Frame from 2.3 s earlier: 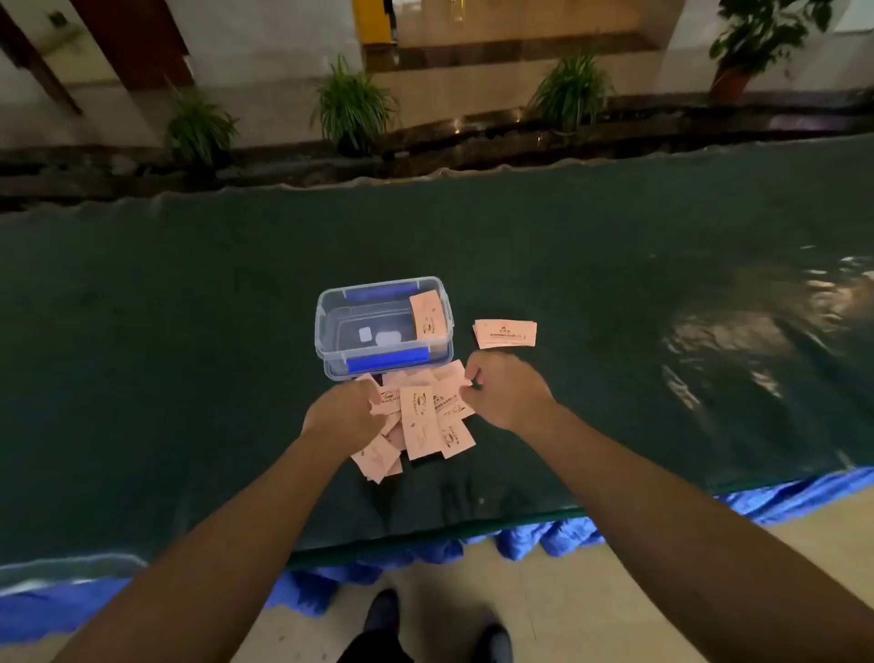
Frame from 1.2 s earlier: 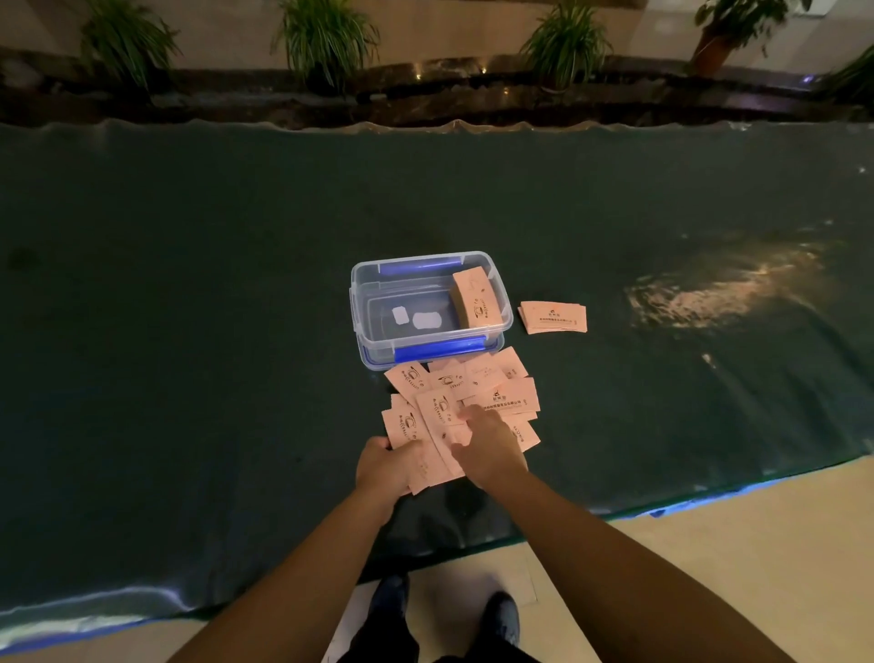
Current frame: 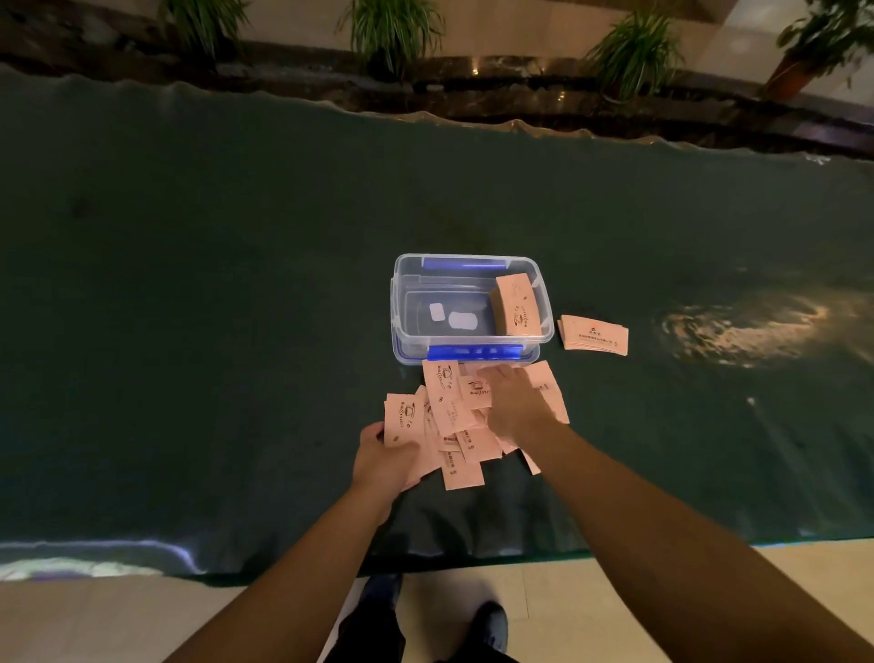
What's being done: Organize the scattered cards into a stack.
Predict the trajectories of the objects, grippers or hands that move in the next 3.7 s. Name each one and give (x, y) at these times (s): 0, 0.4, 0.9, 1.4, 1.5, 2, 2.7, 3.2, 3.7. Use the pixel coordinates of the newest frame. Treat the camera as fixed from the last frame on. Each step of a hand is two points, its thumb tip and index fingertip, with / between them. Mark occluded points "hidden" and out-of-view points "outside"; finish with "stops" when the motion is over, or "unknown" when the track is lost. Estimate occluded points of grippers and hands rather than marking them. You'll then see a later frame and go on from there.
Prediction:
bunch of pink cards: (451, 421) (449, 424) (425, 427) (411, 432) (406, 433) (389, 438) (389, 439) (392, 449) (448, 440)
left hand: (409, 450)/(392, 427) (407, 442)/(408, 439) (374, 437)/(370, 428) (360, 433)/(367, 427) (364, 432)/(374, 427) (351, 431)/(359, 428) (398, 457)/(364, 433) (400, 471)/(386, 454) (466, 439)/(471, 426)
right hand: (484, 411)/(474, 374) (451, 406)/(472, 370) (430, 415)/(450, 397) (441, 418)/(448, 405) (438, 422)/(442, 412) (424, 443)/(419, 435) (407, 465)/(390, 469) (413, 462)/(411, 442) (459, 442)/(446, 406)

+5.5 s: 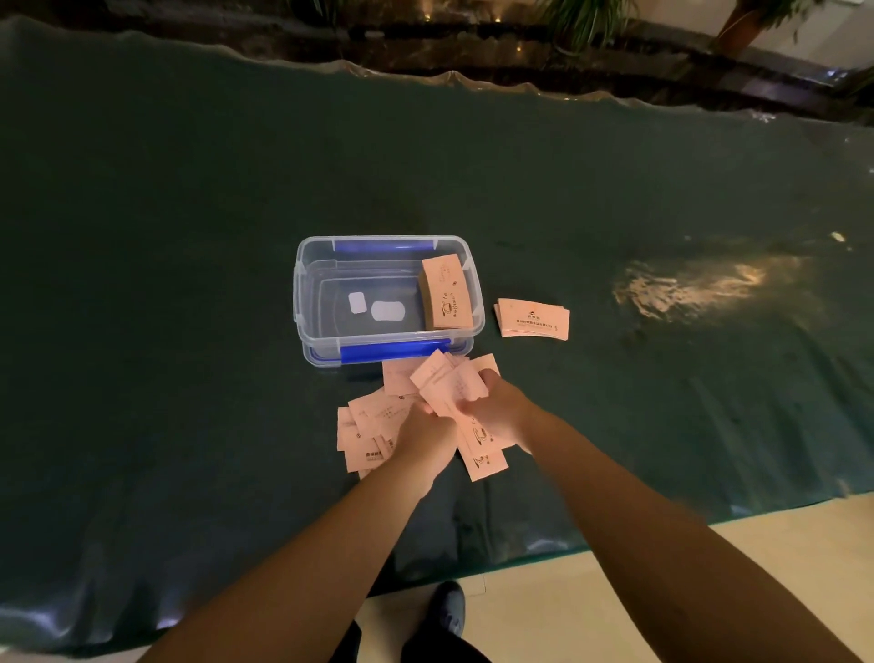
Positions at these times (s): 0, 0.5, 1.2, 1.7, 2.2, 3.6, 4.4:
bunch of pink cards: (452, 396) (465, 403) (472, 407) (436, 407) (434, 413) (417, 424) (438, 431)
left hand: (446, 424)/(448, 427) (482, 440)/(475, 427) (488, 428)/(474, 412) (379, 390)/(367, 375) (393, 403)/(393, 381) (368, 390)/(362, 396) (386, 388)/(399, 379)
right hand: (456, 400)/(467, 377) (487, 412)/(462, 377) (486, 428)/(478, 395) (446, 412)/(434, 378) (451, 425)/(438, 380) (439, 435)/(437, 398) (446, 452)/(454, 391)

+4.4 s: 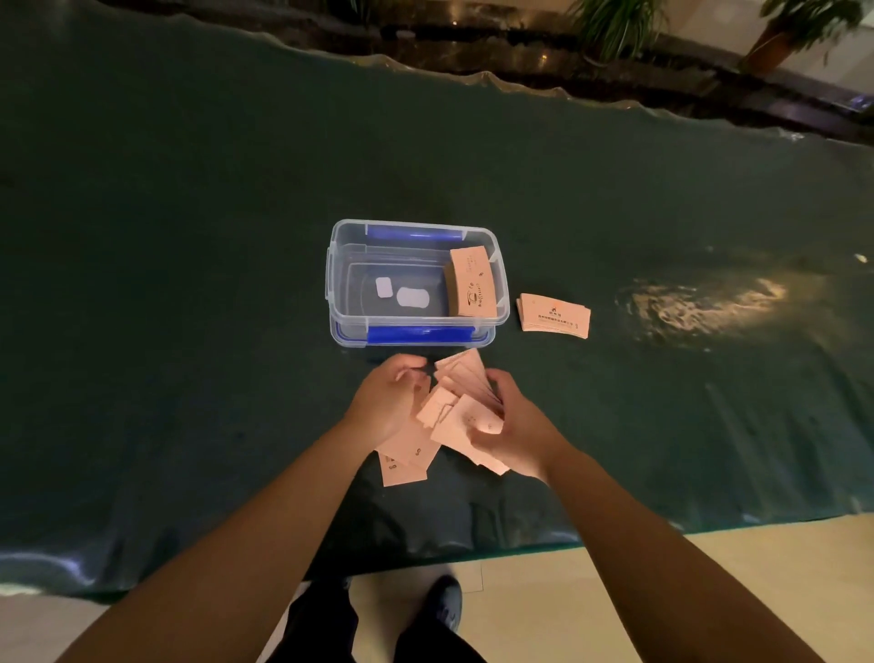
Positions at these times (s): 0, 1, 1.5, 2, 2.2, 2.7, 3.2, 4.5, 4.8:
bunch of pink cards: (459, 414) (456, 453) (475, 454) (497, 452) (472, 453) (477, 447) (430, 433) (401, 428) (394, 422)
left hand: (411, 368)/(424, 362) (415, 451)/(426, 430) (431, 464)/(443, 440) (406, 441)/(430, 404) (424, 427)/(432, 392) (396, 437)/(370, 383) (377, 423)/(365, 396) (392, 408)/(389, 403) (392, 404)/(405, 388)
right hand: (465, 435)/(476, 378) (463, 445)/(464, 427) (485, 445)/(484, 431) (503, 445)/(495, 430) (474, 466)/(465, 431) (470, 458)/(466, 419) (427, 444)/(429, 405) (401, 414)/(412, 400) (394, 413)/(409, 393)

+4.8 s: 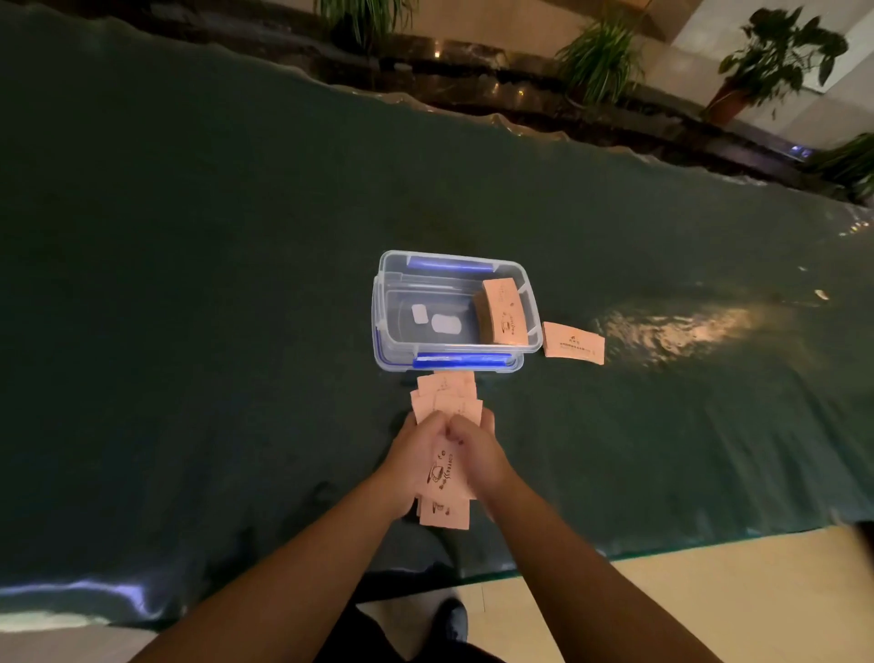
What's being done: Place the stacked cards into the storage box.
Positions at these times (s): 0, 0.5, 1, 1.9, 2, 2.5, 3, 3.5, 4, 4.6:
bunch of pink cards: (445, 443) (491, 406) (604, 345) (584, 334) (583, 334) (583, 334) (607, 360) (632, 368) (635, 342) (628, 348)
left hand: (447, 425)/(454, 410) (506, 385)/(496, 373) (607, 333)/(582, 324) (592, 325)/(521, 345) (589, 324)/(513, 336) (588, 324)/(534, 330) (618, 359)/(564, 343) (650, 369)/(631, 355) (659, 359)/(629, 310) (644, 384)/(624, 321)
right hand: (449, 434)/(455, 414) (502, 398)/(487, 369) (660, 340)/(616, 343) (607, 330)/(607, 331) (609, 330)/(608, 333) (605, 333)/(597, 336) (622, 374)/(612, 371) (644, 387)/(616, 378) (651, 371)/(625, 327) (626, 376)/(622, 326)

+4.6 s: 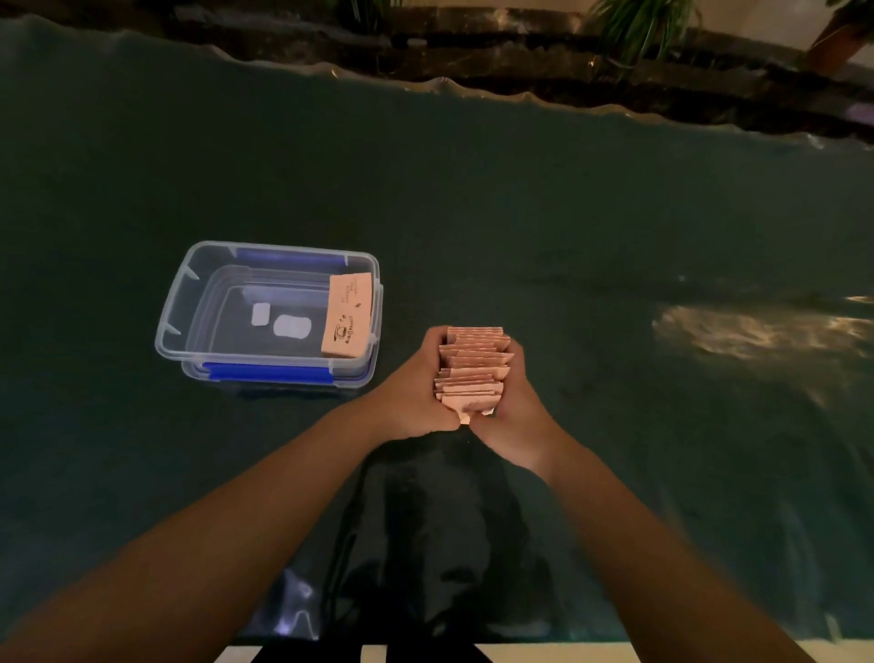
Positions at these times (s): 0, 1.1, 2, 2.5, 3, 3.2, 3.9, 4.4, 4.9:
bunch of pink cards: (471, 373) (446, 391) (447, 389) (446, 375) (471, 389) (464, 404) (469, 406) (471, 408) (460, 400)
left hand: (480, 423)/(473, 336) (465, 428)/(446, 346) (468, 424)/(454, 358) (460, 426)/(444, 349) (451, 435)/(435, 358) (449, 442)/(430, 367) (452, 451)/(434, 367) (456, 446)/(436, 371) (441, 441)/(430, 365)
right hand: (456, 411)/(481, 342) (427, 436)/(455, 345) (441, 437)/(451, 364) (453, 439)/(468, 375) (476, 443)/(494, 376) (475, 448)/(502, 376) (481, 447)/(510, 379) (474, 449)/(509, 389) (457, 460)/(482, 392)

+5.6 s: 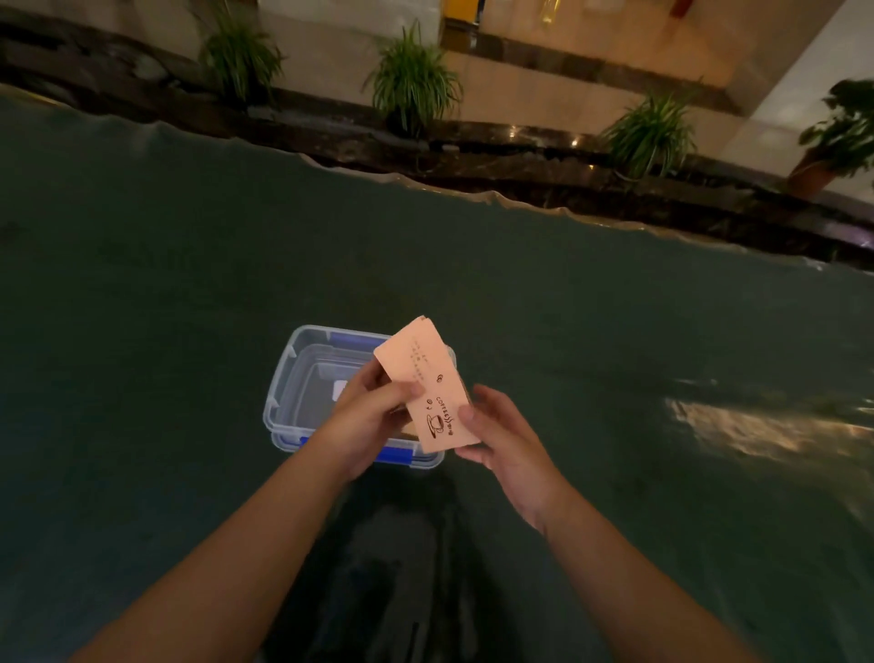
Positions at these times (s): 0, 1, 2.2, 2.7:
bunch of pink cards: (426, 384) (356, 377) (366, 391) (354, 393)
left hand: (419, 393)/(417, 363) (349, 353)/(363, 358) (357, 373)/(366, 376) (351, 358)/(346, 340)
right hand: (453, 412)/(460, 393) (380, 354)/(372, 349) (380, 373)/(366, 384) (372, 372)/(373, 370)

